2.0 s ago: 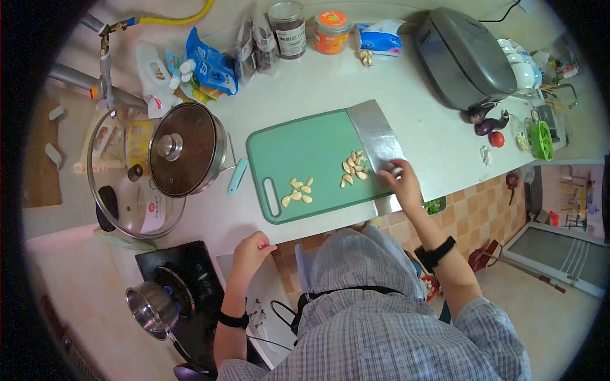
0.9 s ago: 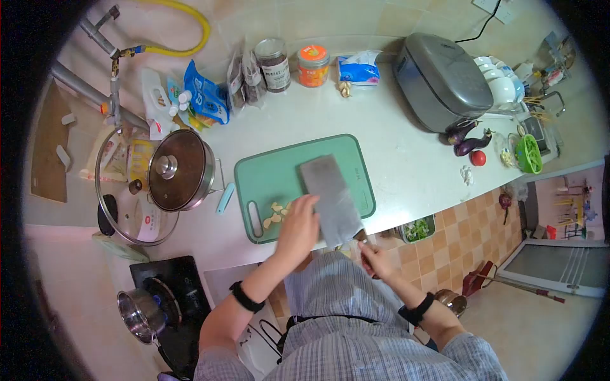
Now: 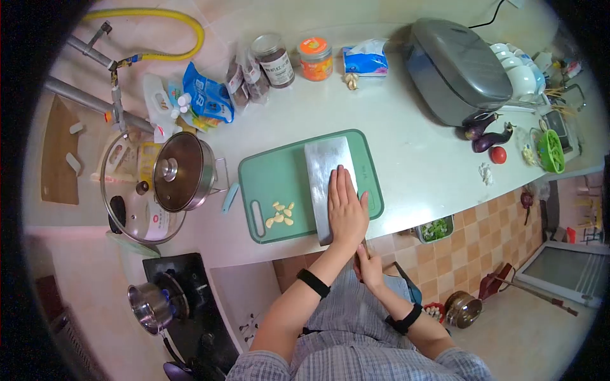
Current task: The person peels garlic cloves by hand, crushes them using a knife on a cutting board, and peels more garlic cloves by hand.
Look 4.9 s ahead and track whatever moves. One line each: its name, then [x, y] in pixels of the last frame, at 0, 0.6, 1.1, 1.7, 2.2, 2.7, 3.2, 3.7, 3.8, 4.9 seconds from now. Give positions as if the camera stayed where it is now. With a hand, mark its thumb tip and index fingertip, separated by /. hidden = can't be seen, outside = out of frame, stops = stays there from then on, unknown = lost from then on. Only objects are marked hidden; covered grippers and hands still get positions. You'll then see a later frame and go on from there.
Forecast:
steel cleaver with wooden handle: [333, 195] [322, 196] [333, 199] [388, 176] [365, 193] [329, 194] [317, 188] [318, 182] [328, 190] [376, 182]
left hand: [364, 194]/[344, 173] [347, 193]/[334, 174] [364, 194]/[343, 175] [312, 214]/[306, 201] [308, 196]/[307, 188] [354, 197]/[338, 172] [344, 191]/[323, 171] [350, 195]/[331, 173] [357, 198]/[337, 174] [279, 218]/[268, 201]
right hand: [357, 244]/[357, 263] [350, 244]/[350, 262] [352, 242]/[351, 262] [411, 220]/[403, 245] [394, 233]/[392, 257] [356, 235]/[357, 256] [350, 240]/[355, 259] [354, 242]/[355, 257] [354, 238]/[353, 256] [401, 226]/[395, 252]

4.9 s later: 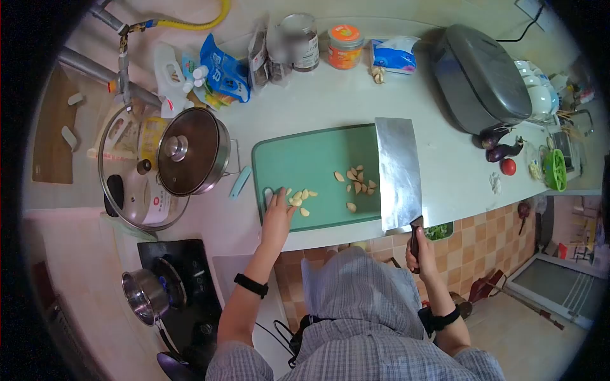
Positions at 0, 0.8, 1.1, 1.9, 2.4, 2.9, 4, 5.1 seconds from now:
steel cleaver with wooden handle: [400, 181] [404, 177] [405, 177] [391, 147] [371, 145] stops
garlic clove: [339, 176] [339, 176] [339, 176] [341, 180] [342, 180] [350, 178] [395, 192] [401, 200]
pile of peeled garlic cloves: [299, 199] [301, 183] stops
left hand: [294, 208]/[283, 189] [309, 199]/[285, 169] [312, 194]/[287, 164] [338, 183]/[338, 177] [337, 179]/[340, 180] [346, 182]/[345, 175] [388, 199]/[386, 187] [393, 202]/[394, 198]
right hand: [421, 227]/[412, 252] [425, 225]/[414, 250] [428, 223]/[421, 248] [427, 174]/[435, 191] [414, 163]/[424, 177] [411, 169]/[413, 164] [404, 203]/[405, 189] [410, 209]/[415, 202]

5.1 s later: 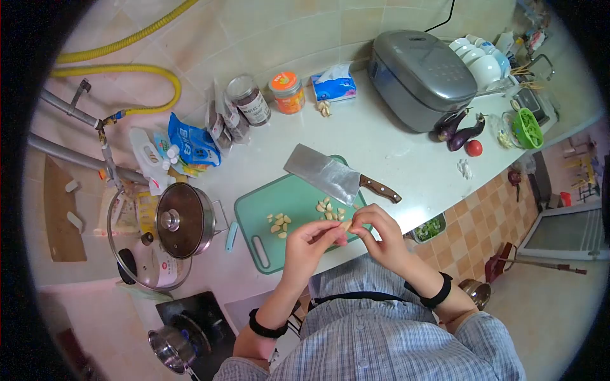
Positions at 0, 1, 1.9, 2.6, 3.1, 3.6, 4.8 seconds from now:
garlic clove: [346, 226] [365, 208] [363, 220] [364, 223] [363, 224] [367, 218] [372, 223]
left hand: [338, 229]/[341, 225] [359, 214]/[359, 205] [356, 220]/[358, 212] [359, 227]/[359, 220] [356, 225]/[355, 219] [362, 221]/[358, 217] [363, 231]/[367, 227]
right hand: [354, 231]/[356, 224] [374, 216]/[374, 208] [371, 229]/[372, 222] [369, 234]/[371, 225] [366, 232]/[366, 220] [372, 226]/[371, 214] [383, 218]/[373, 215]

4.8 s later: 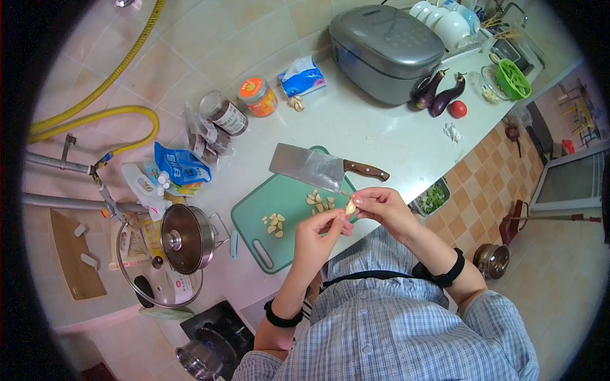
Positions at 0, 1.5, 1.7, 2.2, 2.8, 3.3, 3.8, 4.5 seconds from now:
garlic clove: [350, 207] [350, 201] [349, 201] [353, 201] [355, 203] [354, 202] [356, 203] [327, 233]
left hand: [341, 217]/[346, 211] [344, 205]/[345, 200] [341, 205]/[341, 199] [345, 202]/[344, 195] [347, 203]/[350, 197] [347, 202]/[350, 197] [349, 203]/[353, 198] [321, 232]/[324, 229]
right hand: [358, 200]/[349, 198] [357, 199]/[351, 190] [353, 210]/[348, 193] [357, 212]/[350, 197] [359, 210]/[354, 197] [360, 208]/[361, 204] [361, 209]/[362, 205] [332, 237]/[334, 233]

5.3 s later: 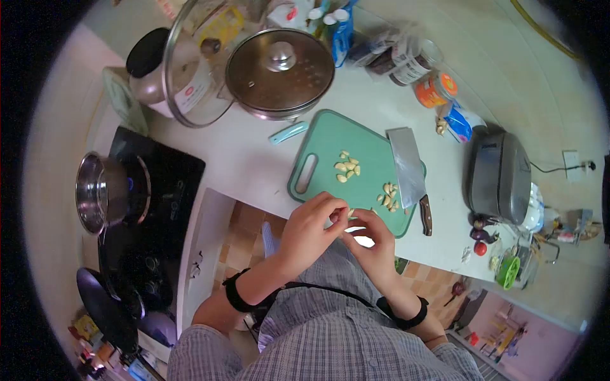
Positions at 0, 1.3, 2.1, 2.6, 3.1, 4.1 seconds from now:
garlic clove: [350, 213] [343, 224] [353, 214] [340, 217] [350, 207] [366, 168]
papery garlic skin: hidden hidden hidden [328, 206] [321, 197] [383, 238]
left hand: [346, 214]/[343, 208] [338, 223]/[340, 218] [331, 215]/[332, 207] [339, 224]/[336, 204] [324, 203]/[327, 192] [377, 236]/[380, 229]
right hand: [344, 229]/[348, 215] [343, 231]/[339, 217] [363, 216]/[341, 221] [342, 226]/[339, 219] [347, 218]/[347, 213] [380, 245]/[385, 233]

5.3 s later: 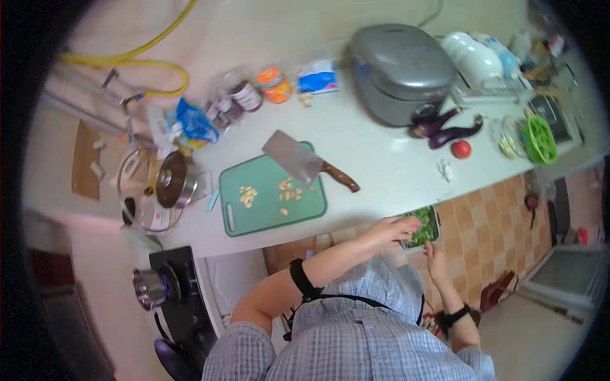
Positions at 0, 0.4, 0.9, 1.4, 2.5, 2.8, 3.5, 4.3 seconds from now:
garlic clove: [284, 211] [281, 207] [278, 202] [245, 205] [208, 216] [213, 217] [236, 226] [218, 230]
left hand: [411, 218]/[416, 226] [298, 218]/[291, 211] [283, 213]/[275, 208] [241, 208]/[240, 204] [204, 221]/[203, 214] [209, 222]/[208, 214] [226, 236]/[229, 228] [209, 234]/[212, 231]
right hand: [424, 248]/[428, 241] [415, 246]/[425, 226] [374, 223]/[374, 224] [249, 207]/[249, 198] [208, 219]/[207, 214] [214, 218]/[214, 215] [237, 227]/[237, 227] [219, 223]/[221, 227]

